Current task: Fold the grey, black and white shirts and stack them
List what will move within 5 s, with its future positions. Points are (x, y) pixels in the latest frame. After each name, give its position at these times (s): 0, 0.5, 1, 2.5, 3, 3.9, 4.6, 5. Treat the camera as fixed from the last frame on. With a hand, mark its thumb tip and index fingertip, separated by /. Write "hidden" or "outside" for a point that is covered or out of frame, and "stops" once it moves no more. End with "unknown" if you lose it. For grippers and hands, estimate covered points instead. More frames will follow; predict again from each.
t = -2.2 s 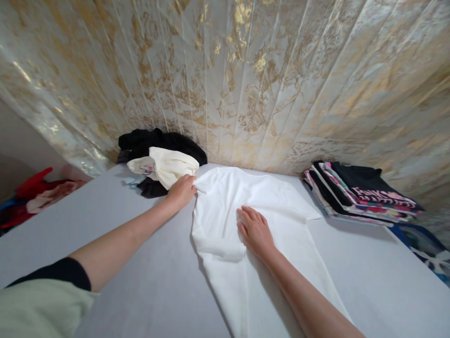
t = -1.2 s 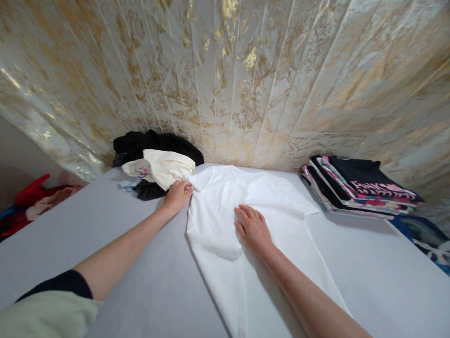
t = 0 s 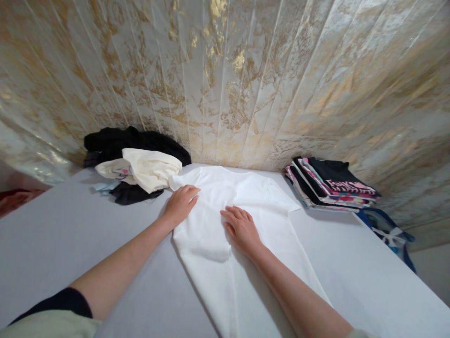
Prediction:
white T-shirt: (238, 235) (235, 235) (234, 238) (223, 236) (221, 232) (223, 233) (222, 233) (219, 234)
left hand: (195, 196)/(200, 192) (194, 200)/(198, 196) (191, 264)/(175, 277) (213, 211)/(214, 200) (221, 190)/(217, 181) (236, 243)/(238, 223) (227, 262)/(236, 240) (228, 261)/(235, 235)
right hand: (228, 223)/(221, 212) (222, 230)/(214, 218) (222, 229)/(215, 216) (229, 203)/(230, 191) (227, 209)/(223, 198) (229, 195)/(227, 186) (228, 196)/(227, 185) (226, 203)/(227, 190)

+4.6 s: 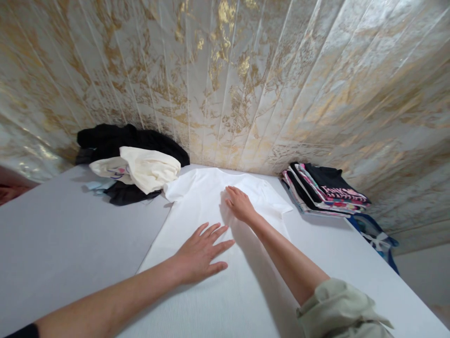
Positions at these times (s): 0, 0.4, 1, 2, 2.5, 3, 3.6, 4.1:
white T-shirt: (220, 237) (217, 237) (218, 243) (219, 247) (219, 235) stops
left hand: (226, 266)/(234, 243) (227, 265)/(233, 239) (222, 246)/(224, 226) (199, 240)/(201, 222) (237, 236)/(237, 220) stops
right hand: (226, 199)/(226, 188) (224, 206)/(225, 193) (226, 248)/(222, 226) (287, 253)/(278, 246) (290, 203)/(289, 200) (283, 201)/(285, 201) (280, 190)/(280, 188) (277, 196)/(273, 196)

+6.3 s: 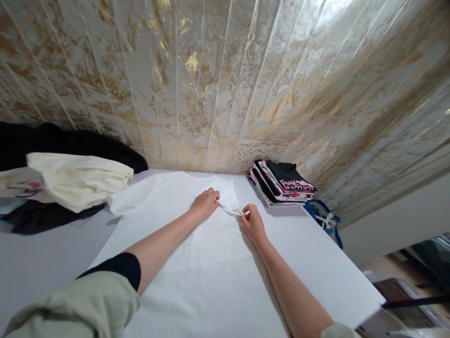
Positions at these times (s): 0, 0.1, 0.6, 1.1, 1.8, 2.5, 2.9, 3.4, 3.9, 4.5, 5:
white T-shirt: (186, 242) (186, 241) (185, 240) (185, 240) (188, 241) (188, 240) (190, 245) (182, 250) stops
left hand: (216, 202)/(219, 202) (215, 200)/(217, 201) (209, 200)/(215, 197) (210, 200)/(214, 199) (217, 200)/(218, 204) (216, 203)/(218, 204) (215, 204)/(218, 200) (170, 219)/(166, 204) (139, 207)/(145, 201) (106, 192)/(104, 193) (147, 206)/(149, 200)
right hand: (243, 216)/(244, 216) (244, 217)/(243, 216) (244, 220)/(242, 217) (245, 218)/(242, 216) (251, 208)/(242, 205) (231, 190)/(227, 186) (218, 192)/(223, 185) (216, 190)/(221, 184) (148, 203)/(152, 194) (145, 211)/(147, 197) (165, 201)/(163, 195)

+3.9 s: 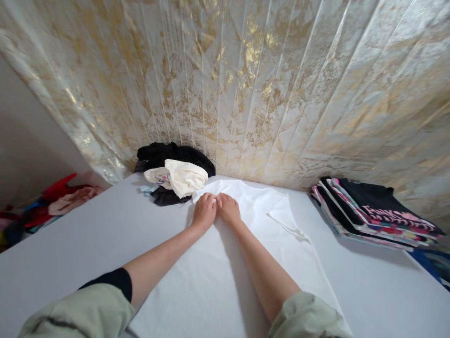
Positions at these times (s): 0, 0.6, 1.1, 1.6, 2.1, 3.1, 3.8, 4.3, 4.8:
white T-shirt: (239, 247) (239, 246) (239, 245) (239, 243) (240, 244) (236, 241) (235, 238) (236, 238) (238, 243)
left hand: (212, 201)/(216, 198) (193, 186)/(192, 187) (219, 201)/(220, 197) (206, 212)/(206, 199) (200, 209)/(206, 208) (202, 214)/(211, 211) (202, 214)/(211, 209) (203, 211)/(211, 201) (204, 213)/(207, 214)
right hand: (218, 199)/(219, 193) (215, 206)/(216, 195) (229, 201)/(227, 195) (229, 200)/(229, 192) (232, 203)/(230, 193) (221, 188)/(221, 182) (221, 184)/(217, 178) (230, 180)/(226, 173) (217, 198)/(218, 188)

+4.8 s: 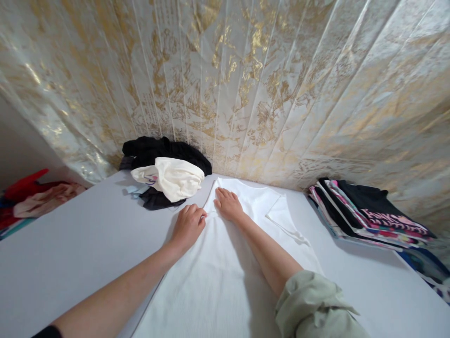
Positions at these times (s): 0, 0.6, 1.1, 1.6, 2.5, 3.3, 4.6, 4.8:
white T-shirt: (238, 249) (236, 249) (234, 245) (241, 243) (240, 239) (238, 239) (243, 245) (243, 248)
left hand: (201, 218)/(204, 219) (206, 217)/(208, 214) (207, 215)/(209, 205) (277, 206)/(282, 208) (280, 200)/(289, 197) (288, 196)/(282, 200) (221, 181)/(225, 181) (219, 192)/(223, 188)
right hand: (214, 201)/(215, 190) (219, 211)/(218, 200) (281, 217)/(278, 215) (312, 214)/(310, 218) (316, 212)/(311, 215) (284, 214)/(278, 217) (275, 218)/(275, 209) (274, 218)/(274, 209)

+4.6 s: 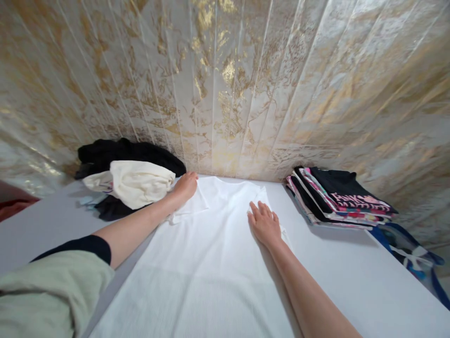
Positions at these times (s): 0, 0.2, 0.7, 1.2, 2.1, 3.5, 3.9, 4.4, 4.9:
left hand: (193, 181)/(199, 181) (193, 193)/(198, 188) (195, 193)/(199, 185) (165, 224)/(169, 217) (171, 220)/(167, 221) (169, 222)/(176, 219) (164, 221)/(170, 223) (164, 222)/(169, 222) (163, 222)/(168, 219)
right hand: (251, 214)/(252, 204) (251, 214)/(252, 204) (249, 215)/(249, 205) (249, 215)/(247, 206) (197, 209)/(193, 208) (204, 201)/(201, 198) (199, 208)/(197, 202) (182, 218)/(172, 216) (184, 220)/(173, 219)

